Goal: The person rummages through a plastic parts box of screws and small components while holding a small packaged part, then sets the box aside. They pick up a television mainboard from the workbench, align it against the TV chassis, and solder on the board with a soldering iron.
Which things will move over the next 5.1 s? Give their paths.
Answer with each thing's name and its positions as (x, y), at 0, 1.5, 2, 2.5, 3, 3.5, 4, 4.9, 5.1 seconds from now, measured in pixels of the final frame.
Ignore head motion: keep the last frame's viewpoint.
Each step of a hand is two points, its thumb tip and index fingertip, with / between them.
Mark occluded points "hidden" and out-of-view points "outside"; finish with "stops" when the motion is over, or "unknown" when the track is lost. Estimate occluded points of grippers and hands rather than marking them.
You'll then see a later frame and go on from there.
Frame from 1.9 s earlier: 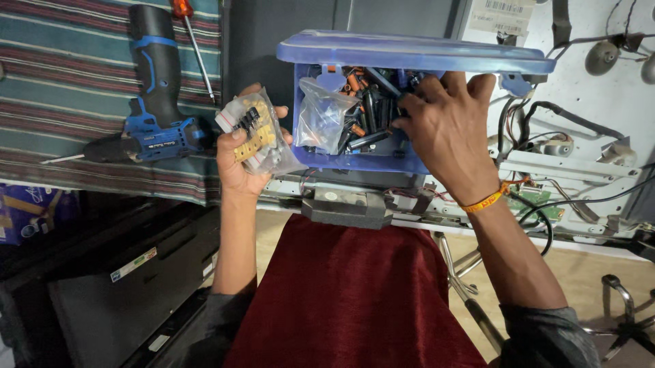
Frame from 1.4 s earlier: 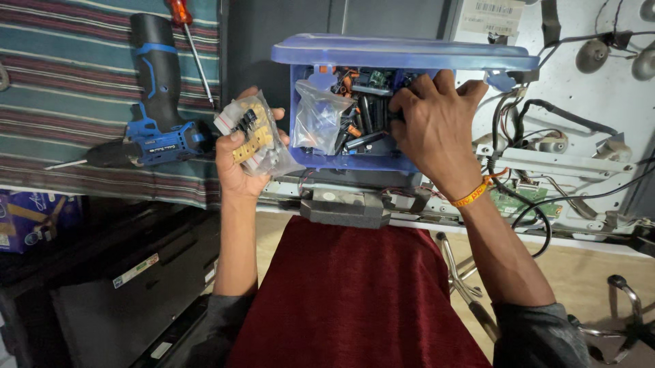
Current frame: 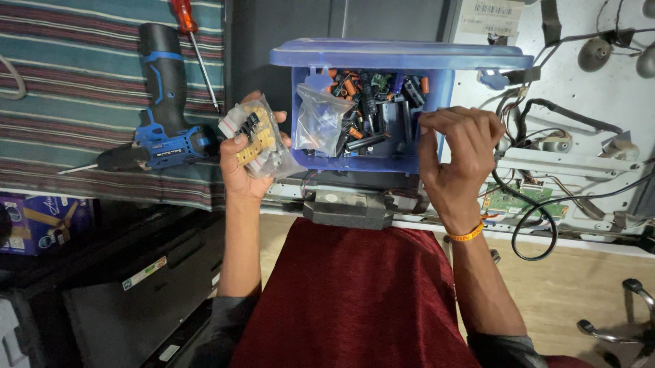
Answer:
yellow tape strip of capacitors: (255, 141) (239, 146) (254, 147) (256, 151) (256, 152) (253, 153) (311, 117) hidden hidden
zip bag of yellow components: (261, 125) (252, 130) (258, 130) (259, 132) (260, 134) (258, 133) (261, 137) (348, 112) (351, 115)
tied plastic bag of components: hidden hidden hidden hidden hidden hidden hidden (229, 196) (272, 192)
clear zip bag of diodes: hidden hidden hidden hidden hidden hidden (254, 176) (258, 199) (286, 214)
left hand: (244, 139)/(257, 94) (230, 145)/(233, 99) (219, 152)/(231, 100) (227, 151)/(236, 101) (227, 151)/(235, 101) (223, 158)/(236, 104) (176, 149)/(229, 102) (175, 169)/(214, 130) (221, 181)/(259, 139)
right hand: (428, 127)/(424, 123) (256, 154)/(255, 125) (279, 137)/(278, 134) (275, 140)/(271, 135) (276, 142)/(272, 136) (271, 145)/(259, 131) (338, 124)/(348, 92) (317, 207)/(321, 162) (303, 258)/(291, 219)

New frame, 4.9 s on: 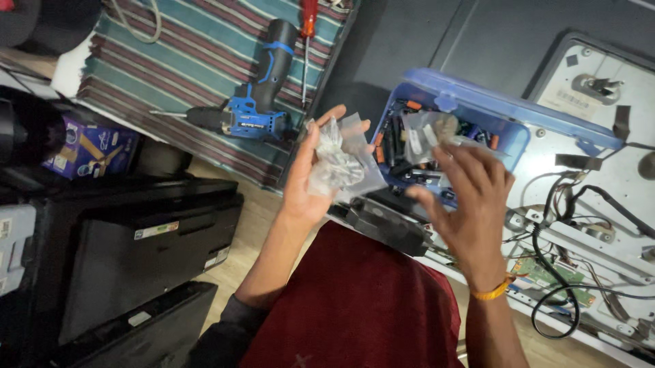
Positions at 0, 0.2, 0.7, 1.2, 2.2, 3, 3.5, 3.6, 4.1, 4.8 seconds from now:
tied plastic bag of components: (336, 162) (378, 168) (453, 183) (456, 192) (454, 192) (471, 195) stops
clear zip bag of diodes: (358, 172) (383, 189) (420, 222) (418, 231) (414, 233) (423, 233) stops
left hand: (310, 125)/(343, 108) (348, 144)/(380, 124) (428, 190)/(429, 169) (437, 192)/(429, 192) (434, 187)/(426, 196) (445, 206)/(443, 186) (446, 206)/(449, 183) (447, 206)/(451, 181) (440, 202)/(448, 174) (440, 203)/(446, 176)
right hand: (408, 193)/(432, 155) (389, 228)/(402, 188) (493, 189)/(464, 183) (500, 194)/(470, 184) (495, 195)/(471, 187) (472, 206)/(489, 189) (470, 209)/(495, 196) (471, 209)/(497, 197) (465, 213)/(497, 203) (464, 211)/(496, 205)

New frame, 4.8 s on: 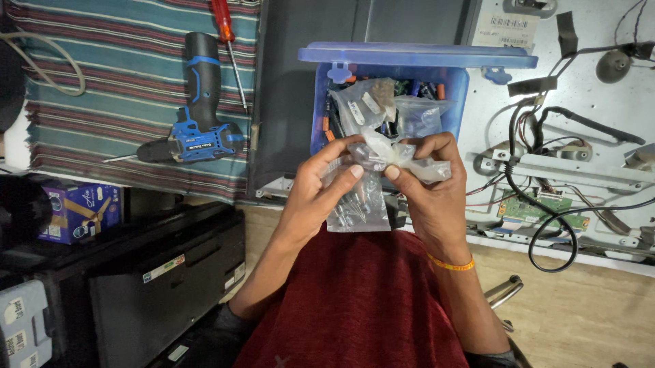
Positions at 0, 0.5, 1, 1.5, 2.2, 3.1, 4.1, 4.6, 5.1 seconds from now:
tied plastic bag of components: (395, 156) (394, 156) (393, 156) (393, 155) (390, 158) (400, 129) (396, 151) stops
clear zip bag of diodes: (358, 204) (356, 208) (355, 208) (356, 207) (357, 212) (345, 191) (342, 178) (351, 170) (349, 167)
left hand: (361, 170)/(366, 141) (367, 177)/(367, 155) (364, 177)/(367, 155) (362, 170)/(358, 129) (365, 168)/(371, 152) (325, 156)/(343, 139) (304, 145)/(332, 131) (298, 152)/(326, 129) (334, 171)/(345, 137)
right hand: (389, 172)/(418, 157) (394, 170)/(414, 152) (393, 170)/(413, 152) (389, 167)/(414, 158) (395, 171)/(415, 158) (412, 139)/(431, 115) (386, 188)/(387, 167) (372, 192)/(376, 188) (383, 182)/(380, 186)

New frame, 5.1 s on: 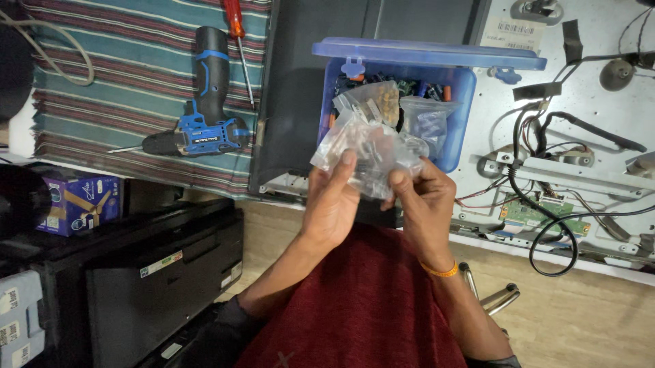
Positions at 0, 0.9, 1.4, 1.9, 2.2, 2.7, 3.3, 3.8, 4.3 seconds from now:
blue plastic parts box with lid: (397, 109) (397, 109) (397, 109) (397, 109) (397, 109) (397, 109) (397, 109) (397, 109) (381, 134)
clear zip bag of diodes: (362, 156) (340, 152) (347, 157) (345, 155) (339, 155) (341, 157) (371, 130) (411, 180) hidden
left hand: (348, 159)/(358, 127) (316, 139)/(339, 108) (322, 141)/(351, 114) (323, 139)/(347, 112) (317, 137)/(344, 112) (311, 136)/(346, 118) (351, 127)/(374, 122) (378, 178)/(307, 118) (345, 206)/(347, 182)
right hand: (395, 173)/(391, 178) (372, 189)/(377, 175) (372, 183)/(388, 184) (373, 180)/(388, 179) (375, 183)/(385, 176) (381, 195)/(391, 185) (456, 195)/(457, 188) (600, 191)/(611, 160) (433, 226)/(457, 213)

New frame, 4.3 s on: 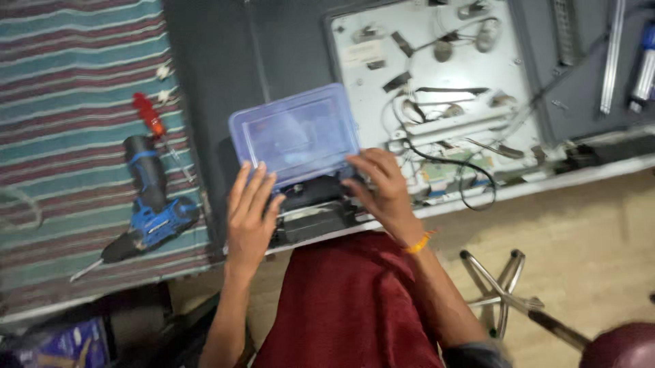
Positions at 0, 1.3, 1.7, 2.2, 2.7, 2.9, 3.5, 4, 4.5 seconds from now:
blue plastic parts box with lid: (295, 139) (353, 183) hidden hidden hidden hidden hidden hidden hidden
left hand: (282, 198)/(272, 176) (388, 196)/(377, 185) outside outside outside outside outside outside outside
right hand: (350, 178)/(355, 156) (462, 269)/(466, 258) outside outside outside outside outside outside outside

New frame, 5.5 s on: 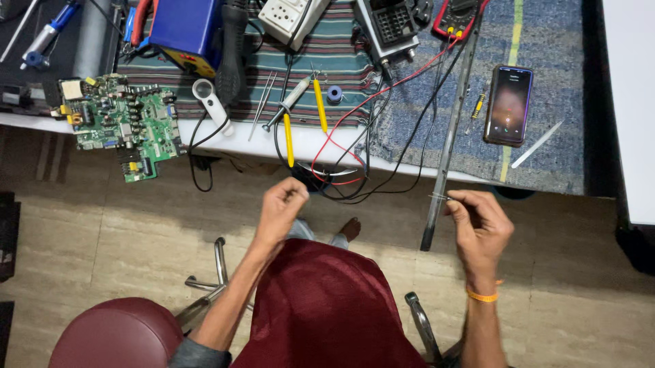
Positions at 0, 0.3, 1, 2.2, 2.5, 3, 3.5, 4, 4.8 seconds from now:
small diode with wire leads: (443, 197) (395, 197) (386, 211) (382, 212) (353, 197) (342, 201) (347, 207) (314, 180) (55, 221)
smartphone in purple case: (509, 105) (509, 105) (509, 105) (509, 105) (509, 105) (501, 108) (511, 104) (580, 124) hidden
left hand: (319, 197)/(318, 200) (357, 205)/(357, 195) (380, 217)/(381, 208) (378, 210)/(378, 213) (347, 199)/(348, 202) (336, 203)/(339, 206) (342, 210)/(345, 212) (309, 184)/(312, 186) (49, 229)/(58, 230)
right hand: (438, 201)/(437, 191) (406, 202)/(405, 190) (393, 214)/(391, 204) (386, 211)/(384, 204) (465, 156)/(490, 144) (495, 130)/(511, 130) (505, 79)/(538, 83) (517, 82)/(540, 75) (114, 239)/(114, 222)

